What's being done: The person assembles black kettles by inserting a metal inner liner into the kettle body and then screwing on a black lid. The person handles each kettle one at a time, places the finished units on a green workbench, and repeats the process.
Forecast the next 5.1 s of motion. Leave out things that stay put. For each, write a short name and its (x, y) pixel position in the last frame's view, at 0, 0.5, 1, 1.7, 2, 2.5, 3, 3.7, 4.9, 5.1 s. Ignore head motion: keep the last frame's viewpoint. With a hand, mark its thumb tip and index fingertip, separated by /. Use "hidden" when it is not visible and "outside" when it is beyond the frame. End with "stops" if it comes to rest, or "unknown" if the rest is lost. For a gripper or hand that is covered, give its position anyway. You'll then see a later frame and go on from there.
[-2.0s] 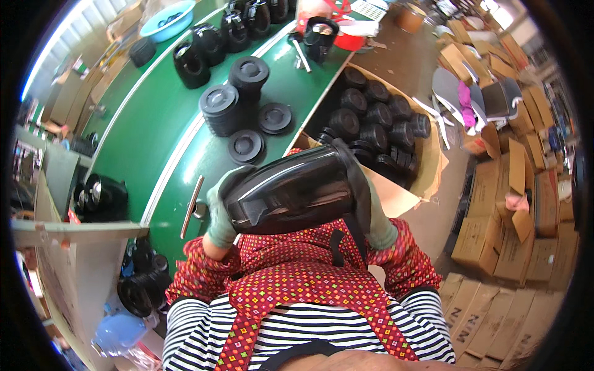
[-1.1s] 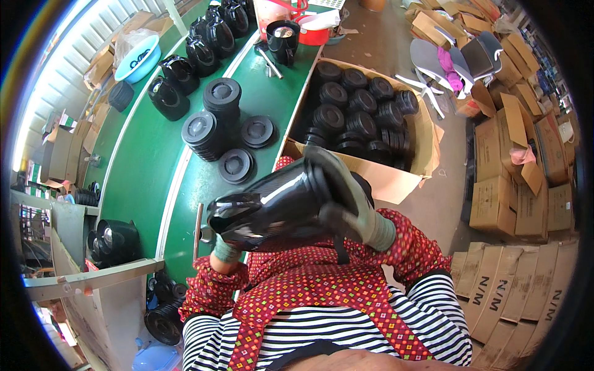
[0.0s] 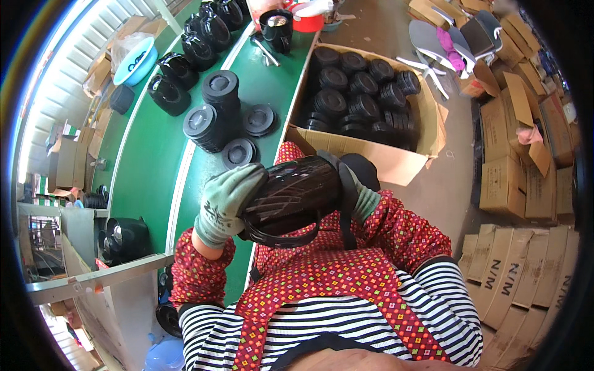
glossy black kettle: (292, 197) (272, 182) (272, 203) (267, 209) (270, 214) (268, 199) (274, 208) (311, 176) (312, 165) (312, 165)
metal T-handle wrench: (200, 226) (200, 226) (200, 226) (200, 226) (200, 226) (200, 226) (200, 226) (200, 226) (294, 126) (313, 141)
round black plastic lid: (340, 184) (331, 165) (319, 191) (307, 192) (313, 205) hidden hidden hidden (312, 168) (312, 168)
left hand: (256, 199)/(250, 171) (253, 194)/(244, 169) (284, 217)/(282, 185) (264, 216)/(268, 195) (274, 212)/(273, 189) (244, 191)/(238, 186) (281, 242)/(266, 195) (279, 211)/(263, 192) (276, 158)/(272, 129) (286, 150)/(294, 122)
right hand: (321, 148)/(299, 152) (326, 161)/(307, 138) (322, 237)/(299, 170) (326, 240)/(301, 158) (316, 243)/(286, 193) (296, 212)/(296, 168) (310, 223)/(284, 184) (364, 198)/(365, 175) (329, 136)/(313, 116) (315, 132)/(305, 117)

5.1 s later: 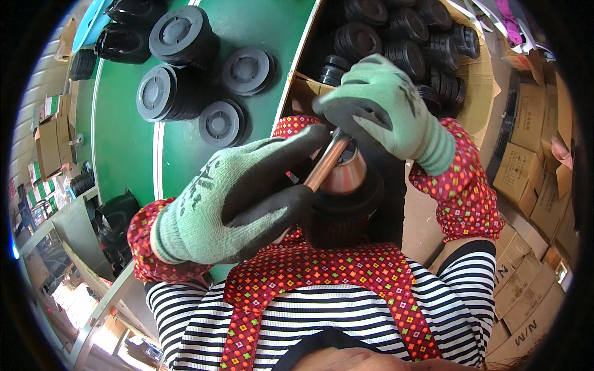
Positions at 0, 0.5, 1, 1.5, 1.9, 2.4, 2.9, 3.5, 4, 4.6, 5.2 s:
glossy black kettle: (340, 211) (340, 211) (340, 211) (340, 211) (340, 211) (340, 211) (340, 211) (340, 211) (334, 186) (305, 132) (125, 88)
metal T-handle wrench: (336, 153) (341, 173) (332, 161) (323, 151) (336, 142) (343, 146) (325, 138) (338, 142) (221, 139) (196, 191) (196, 191)
round black plastic lid: (347, 187) (347, 187) (347, 187) (347, 187) (347, 187) (347, 187) (347, 187) (347, 187) (339, 163) hidden hidden
left hand: (293, 192)/(309, 126) (324, 221)/(351, 146) (399, 212)/(390, 129) (298, 152)/(297, 130) (320, 125)/(332, 112) (332, 146)/(333, 123) (392, 204)/(422, 149) (332, 250)/(351, 220) (241, 142)/(240, 111) (274, 203)/(242, 164) (130, 91)/(133, 92)
right hand: (340, 128)/(327, 96) (332, 124)/(323, 112) (314, 127)/(303, 112) (346, 157)/(330, 124) (367, 174)/(355, 128) (379, 139)/(364, 115) (279, 137)/(287, 144) (331, 121)/(324, 110) (361, 191)/(342, 132) (355, 74)/(328, 73) (266, 146)/(259, 128)

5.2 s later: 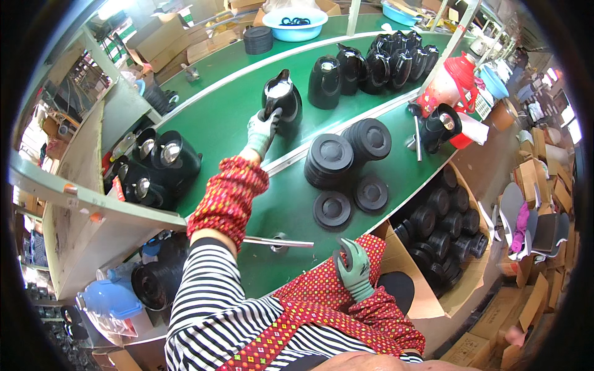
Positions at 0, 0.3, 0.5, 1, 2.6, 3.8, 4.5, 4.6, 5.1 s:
glossy black kettle: (282, 104) (297, 97) (309, 101) stops
glossy black kettle: (175, 160) (175, 160) (175, 160) (208, 158) (310, 255) (371, 322) (374, 333) (362, 344) (367, 334)
round black plastic lid: (371, 195) (371, 195) (371, 195) (371, 195) (380, 202) (410, 332) (407, 337) (393, 340) (398, 339)
left hand: (283, 111)/(280, 113) (298, 104)/(278, 99) (237, 137)/(205, 117) (217, 175)/(204, 157) (284, 243)/(302, 239) (331, 290)/(336, 259) (337, 310)/(355, 289) (338, 315)/(357, 299) (341, 309)/(353, 282)
right hand: (336, 256)/(343, 241) (343, 256)/(347, 242) (344, 256)/(347, 242) (339, 246)/(346, 225) (366, 215)/(385, 189) (420, 331)/(424, 286) (409, 322)/(400, 292) (408, 314)/(393, 286) (413, 318)/(395, 292)

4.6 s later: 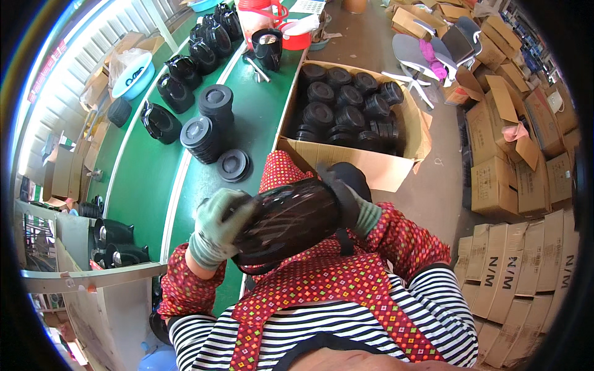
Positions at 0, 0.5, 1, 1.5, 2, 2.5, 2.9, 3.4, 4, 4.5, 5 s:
glossy black kettle: (286, 221) (282, 210) (281, 173) (282, 181) (296, 184) (312, 199) (311, 202) (301, 184) stops
metal T-handle wrench: (201, 219) (201, 219) (201, 219) (201, 219) (201, 219) (201, 219) (215, 206) (297, 132) (304, 143) (298, 144) (289, 167)
round black plastic lid: (338, 202) (336, 196) (336, 156) (326, 161) (318, 164) (312, 167) (301, 174) (306, 142) stops
left hand: (253, 218)/(248, 193) (260, 215)/(245, 188) (238, 176)/(243, 165) (250, 171)/(248, 171) (272, 203)/(273, 183) (259, 225)/(246, 191) (210, 227)/(205, 207) (280, 149)/(288, 129) (350, 188)/(362, 164) (290, 152)/(313, 145) (283, 164)/(275, 148)
right hand: (316, 169)/(298, 167) (326, 168)/(297, 168) (339, 151)/(318, 133) (320, 151)/(313, 136) (312, 137)/(301, 155) (315, 167)/(311, 164) (314, 180)/(309, 175) (296, 149)/(289, 143) (289, 157)/(284, 162) (290, 160)/(287, 159) (291, 167)/(288, 155)

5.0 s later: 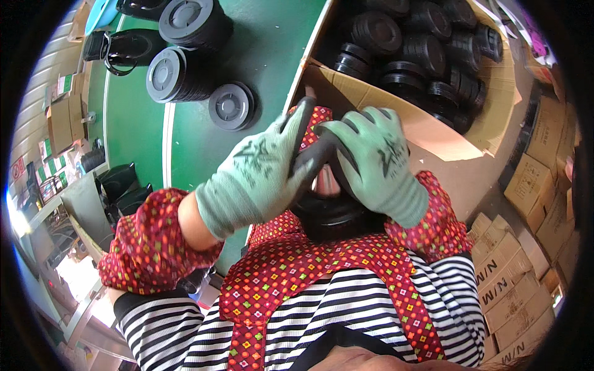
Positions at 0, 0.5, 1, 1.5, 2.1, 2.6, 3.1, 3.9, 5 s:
glossy black kettle: (336, 218) (336, 218) (338, 199) (331, 145) (141, 99) (145, 65) stops
glossy black kettle: (119, 180) (119, 180) (119, 180) (119, 180) (119, 180) (119, 180) (120, 148) (252, 199) (229, 191)
metal T-handle wrench: (324, 167) (336, 142) (259, 119) (236, 155) (233, 164) (233, 164) (233, 164) (233, 164) hidden
round black plastic lid: (334, 201) (334, 201) (344, 165) hidden hidden hidden hidden hidden hidden
round black plastic lid: (232, 105) (232, 105) (232, 105) (232, 105) (232, 105) (232, 105) (232, 105) (232, 105) (278, 164)
left hand: (316, 156)/(309, 112) (323, 133)/(341, 117) (250, 139)/(243, 135) (270, 190)/(233, 152) (150, 109)/(156, 105) (130, 119)/(115, 146) (134, 145)/(122, 149) (235, 201)/(214, 145) (237, 177)/(244, 153)
right hand: (329, 153)/(328, 128) (358, 178)/(354, 128) (359, 197)/(360, 150) (388, 93)/(383, 89) (282, 146)/(275, 127) (287, 145)/(276, 130) (265, 136)/(251, 111) (312, 169)/(297, 149) (260, 203)/(251, 119)

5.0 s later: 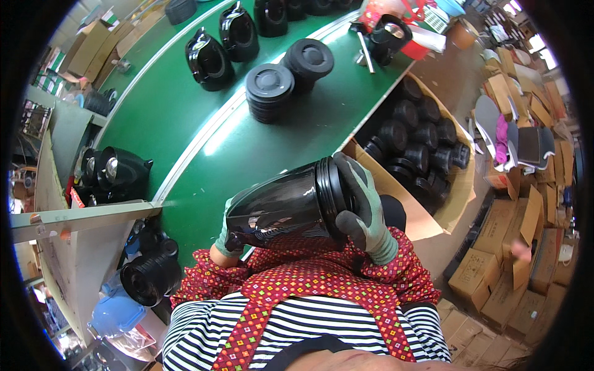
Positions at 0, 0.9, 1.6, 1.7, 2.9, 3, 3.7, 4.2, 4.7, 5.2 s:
glossy black kettle: (286, 209) (343, 223) (330, 217) (349, 217) (340, 216) (337, 210) (349, 221) (362, 216) (366, 244) (385, 230)
metal T-handle wrench: (254, 196) (254, 196) (254, 196) (254, 196) (254, 196) (254, 196) (254, 196) (254, 196) (254, 185) (329, 152)
round black plastic lid: (342, 199) (395, 218) (408, 238) (412, 233) (389, 224) hidden hidden hidden hidden (385, 211)
left hand: (261, 208)/(269, 190) (289, 200)/(285, 177) (280, 215)/(283, 183) (284, 208)/(288, 175) (298, 181)/(301, 162) (307, 182)/(307, 159) (320, 247)/(351, 217) (339, 245)/(346, 212) (241, 215)/(242, 171) (300, 188)/(303, 150)
right hand: (332, 221)/(338, 158) (400, 204)/(378, 175) (386, 270)/(411, 200) (400, 252)/(408, 190) (394, 216)/(393, 189) (377, 220)/(393, 187) (359, 249)/(353, 222) (392, 222)/(402, 198) (365, 215)/(385, 192) (389, 216)/(388, 195)

